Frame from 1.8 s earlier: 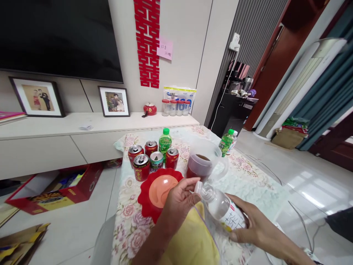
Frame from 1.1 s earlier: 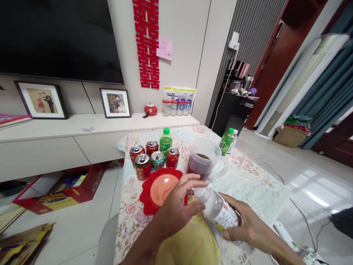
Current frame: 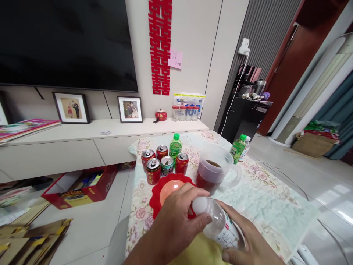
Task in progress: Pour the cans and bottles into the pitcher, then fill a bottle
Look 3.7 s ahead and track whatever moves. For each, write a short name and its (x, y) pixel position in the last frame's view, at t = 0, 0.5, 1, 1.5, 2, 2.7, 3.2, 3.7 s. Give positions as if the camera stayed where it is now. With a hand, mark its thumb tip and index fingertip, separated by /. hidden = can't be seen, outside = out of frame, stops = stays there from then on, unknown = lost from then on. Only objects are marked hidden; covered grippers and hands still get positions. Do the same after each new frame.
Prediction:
clear bottle with white and yellow label: (221, 225) (189, 135) (198, 153) (194, 162) stops
white bottle cap: (200, 205) (176, 122) (199, 136) (198, 142) (198, 148) stops
green plastic bottle: (238, 149) (238, 149) (238, 149) (238, 149) (238, 146) (253, 169) (262, 238) (242, 241)
green bottle cap: (243, 138) (243, 138) (243, 138) (243, 138) (243, 136) (262, 152) (265, 211) (245, 215)
left hand: (210, 216)/(212, 199) (181, 126)/(180, 113) (200, 141)/(201, 136) (196, 143)/(199, 144) (189, 144)/(191, 139) (200, 153)/(205, 150) (257, 210)/(276, 203) (250, 220)/(242, 194)
right hand: (220, 250)/(211, 202) (245, 235)/(236, 212) (252, 188)/(250, 181) (237, 154)/(246, 151) (235, 148)/(241, 149) (244, 171)/(247, 170) (252, 247)/(247, 214) (231, 245)/(230, 211)

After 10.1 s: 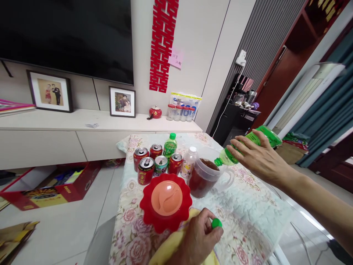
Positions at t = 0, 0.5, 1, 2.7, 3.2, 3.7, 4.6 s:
green plastic bottle: (248, 146) (250, 157) (230, 213) (217, 225) (197, 116) (187, 141) (183, 147)
green bottle cap: (216, 224) (210, 213) (200, 193) (200, 200) (184, 95) (191, 128) hidden
left hand: (218, 232)/(216, 227) (218, 218)/(211, 212) (203, 197)/(199, 189) (207, 207)/(209, 194) (188, 101)/(183, 89) (191, 133)/(190, 128) (196, 133)/(196, 129)
right hand: (242, 150)/(231, 148) (250, 161)/(238, 150) (232, 228)/(224, 198) (212, 248)/(208, 204) unknown

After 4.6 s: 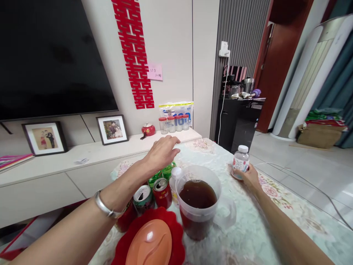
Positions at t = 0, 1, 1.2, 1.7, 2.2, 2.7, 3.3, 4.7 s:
clear bottle with white and pink label: (240, 163) hidden hidden hidden outside (257, 201) (249, 190) (233, 180)
white bottle cap: (243, 149) hidden hidden hidden outside outside outside outside
right hand: (233, 169)/(239, 165) outside outside outside outside/(276, 219) (275, 211)/(260, 183) (268, 194)/(255, 173) (266, 170)/(241, 159)

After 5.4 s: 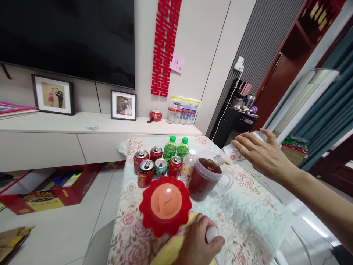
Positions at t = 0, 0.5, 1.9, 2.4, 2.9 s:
clear bottle with white and pink label: (240, 149) (239, 150) (223, 229) (222, 234) (221, 231)
white bottle cap: (212, 235) (212, 235) (193, 199) stops
left hand: (217, 242)/(215, 233) (216, 243)/(215, 233) (204, 210)/(198, 193) (208, 217)/(207, 199) (208, 211)/(206, 198)
right hand: (249, 147)/(232, 144) (248, 147)/(232, 144) (224, 252)/(211, 210) (222, 258)/(208, 213) (217, 251)/(211, 210)

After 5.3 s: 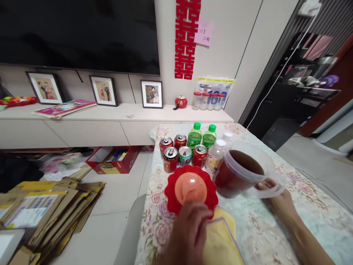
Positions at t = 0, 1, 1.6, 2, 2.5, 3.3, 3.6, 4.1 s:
orange pitcher lid: (191, 188) (192, 193) (191, 194) (227, 225) (258, 157) (246, 158) stops
left hand: (198, 216)/(206, 209) (183, 194)/(184, 198) (163, 185)/(174, 180) (186, 188)/(193, 177) (229, 223)/(241, 206) (230, 232)/(243, 218) (232, 236)/(245, 220) (233, 233)/(248, 224)
right hand: (262, 186)/(262, 184) (222, 214)/(220, 212) (198, 191)/(198, 193) (224, 216)/(216, 199) (263, 154)/(269, 161) (251, 157)/(258, 164) (250, 158)/(258, 165) (249, 155)/(254, 161)

